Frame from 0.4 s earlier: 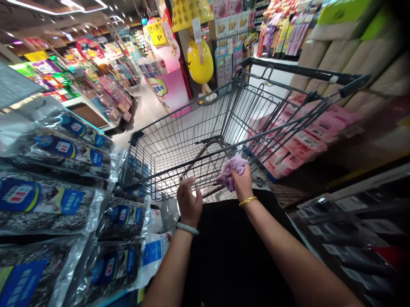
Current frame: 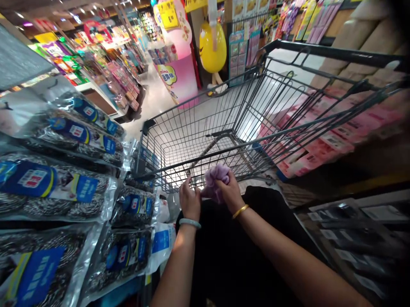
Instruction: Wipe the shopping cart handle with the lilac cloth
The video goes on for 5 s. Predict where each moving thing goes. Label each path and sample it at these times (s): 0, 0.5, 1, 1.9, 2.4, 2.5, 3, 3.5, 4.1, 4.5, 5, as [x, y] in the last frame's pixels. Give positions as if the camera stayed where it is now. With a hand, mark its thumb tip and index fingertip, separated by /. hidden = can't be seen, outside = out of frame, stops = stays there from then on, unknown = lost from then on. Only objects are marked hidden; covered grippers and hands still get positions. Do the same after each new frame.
lilac cloth: [215, 181] [200, 193] [229, 180] [270, 127] [222, 156] [193, 168] [176, 186] [180, 184] [184, 175] [188, 166] [198, 154]
black wire shopping cart: [221, 135] [221, 135] [221, 135] [220, 132] [221, 136] [221, 138] [215, 161] [211, 165] [213, 164] [215, 169] [224, 184]
left hand: [195, 189]/[191, 177] [189, 196]/[186, 180] [197, 193]/[197, 181] [225, 171]/[217, 153] [197, 179]/[193, 177] [184, 180]/[183, 189] [170, 191]/[174, 195] [165, 178]/[171, 181] [165, 174]/[171, 177] [172, 157]/[177, 163] [198, 171]/[190, 164]
right hand: [216, 181]/[220, 176] [201, 185]/[204, 183] [232, 172]/[236, 167] [268, 140]/[264, 135] [229, 162]/[223, 161] [201, 175]/[196, 175] [180, 187]/[180, 186] [174, 191]/[172, 194] [189, 177]/[186, 181] [191, 170]/[190, 174] [200, 161]/[198, 163]

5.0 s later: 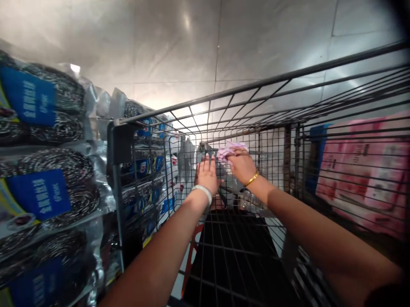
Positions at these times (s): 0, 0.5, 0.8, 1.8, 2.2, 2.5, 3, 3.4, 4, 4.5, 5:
lilac cloth: [230, 151] [233, 165] [248, 157] [252, 172] [264, 152] [274, 169] [270, 206] [326, 162] outside hidden hidden
black wire shopping cart: [240, 171] [234, 173] [232, 172] [243, 166] [248, 158] [250, 160] [248, 163] [254, 165] [286, 175] [346, 198] outside
left hand: [220, 180]/[212, 158] [217, 181]/[209, 160] [219, 178]/[216, 165] [235, 175]/[233, 172] [254, 163]/[252, 156] [257, 176]/[256, 171] [260, 203]/[258, 198] [291, 184]/[290, 176] [385, 208]/[384, 181] outside unknown
right hand: [229, 167]/[224, 164] [237, 172]/[232, 170] [248, 168]/[245, 163] [251, 179]/[247, 175] [272, 158]/[270, 153] [273, 180]/[268, 175] [274, 210]/[270, 208] [314, 176]/[305, 174] outside/[399, 191] unknown

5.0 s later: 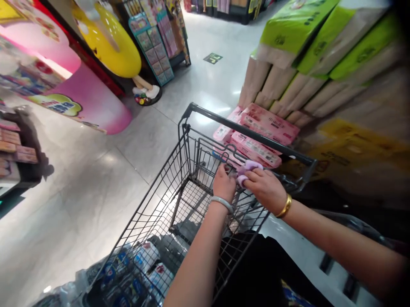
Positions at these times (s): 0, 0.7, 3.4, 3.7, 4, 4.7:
lilac cloth: [247, 171] [268, 199] hidden [243, 223] [240, 229] [221, 245]
black wire shopping cart: [189, 209] [207, 203] [214, 243] [213, 230] [212, 227] [211, 230]
left hand: [231, 175]/[228, 164] [252, 194]/[244, 174] [226, 255]/[215, 249] [219, 246]/[209, 240] [217, 244]/[207, 240] [216, 243]/[208, 242]
right hand: [246, 185]/[241, 184] [266, 210]/[263, 210] unknown

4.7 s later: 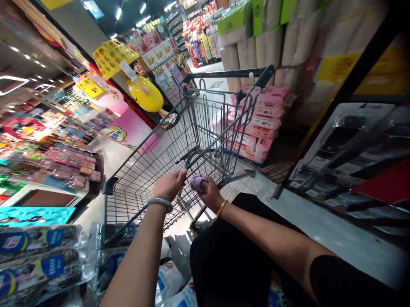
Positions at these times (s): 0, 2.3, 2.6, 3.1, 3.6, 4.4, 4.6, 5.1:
lilac cloth: [199, 183] hidden [227, 159] [249, 161] [256, 169] [279, 180] [261, 198] [253, 196]
black wire shopping cart: [183, 160] [185, 154] [185, 159] [183, 166] [180, 176] [178, 189] [177, 187] [179, 180]
left hand: [186, 170]/[185, 179] [205, 158]/[201, 161] [202, 168]/[199, 171] [193, 183]/[190, 189] [232, 169]/[235, 172] [232, 179]/[239, 182] [231, 182]/[241, 183] [249, 195]/[239, 180]

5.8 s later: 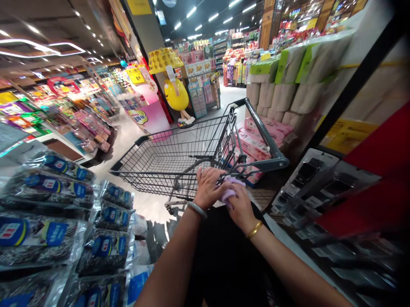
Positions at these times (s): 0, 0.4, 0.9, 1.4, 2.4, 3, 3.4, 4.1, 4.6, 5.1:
lilac cloth: [230, 190] [252, 172] [248, 177] [237, 192] [194, 199] [168, 202] [161, 209] [153, 219] [148, 214] [172, 191]
black wire shopping cart: [189, 158] [184, 156] [182, 154] [178, 159] [164, 160] [149, 164] [141, 171] [150, 170] [143, 172] [148, 173]
left hand: [227, 182]/[226, 174] [221, 175]/[223, 176] [205, 172]/[209, 179] [218, 170]/[223, 184] [186, 224]/[187, 210] [140, 253]/[166, 219] [125, 238]/[139, 238] [135, 226]/[140, 225] [117, 235]/[128, 233] [109, 232]/[118, 232]
right hand: [227, 197]/[222, 197] [250, 182]/[244, 176] [254, 186]/[246, 183] [247, 181]/[242, 185] [194, 204]/[191, 191] [162, 204]/[166, 193] [153, 214]/[159, 205] [151, 219]/[157, 211] [148, 211]/[152, 207] [169, 184]/[175, 185]

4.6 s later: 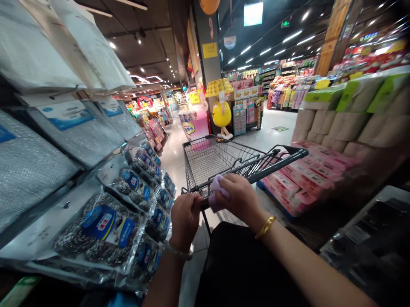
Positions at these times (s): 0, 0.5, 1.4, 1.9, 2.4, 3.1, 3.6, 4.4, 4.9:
lilac cloth: [218, 192] [232, 182] [224, 185] [236, 191] [253, 190] [265, 182] [260, 187] [290, 188] [288, 191]
black wire shopping cart: [219, 162] [221, 164] [223, 164] [230, 162] [236, 162] [236, 161] [236, 161] [232, 163] [227, 165]
left hand: [200, 197]/[202, 201] [195, 194]/[196, 198] [212, 188]/[211, 198] [219, 188]/[215, 199] [233, 183]/[227, 190] [224, 185]/[218, 194] [251, 188]/[238, 195] [238, 189]/[231, 200] [258, 199]/[255, 196]
right hand: [219, 190]/[220, 188] [232, 177]/[235, 179] [226, 189]/[227, 188] [238, 191]/[240, 190] [253, 191]/[255, 187] [269, 180]/[270, 178] [258, 188]/[262, 186] [286, 189]/[287, 183] [288, 190]/[290, 185]

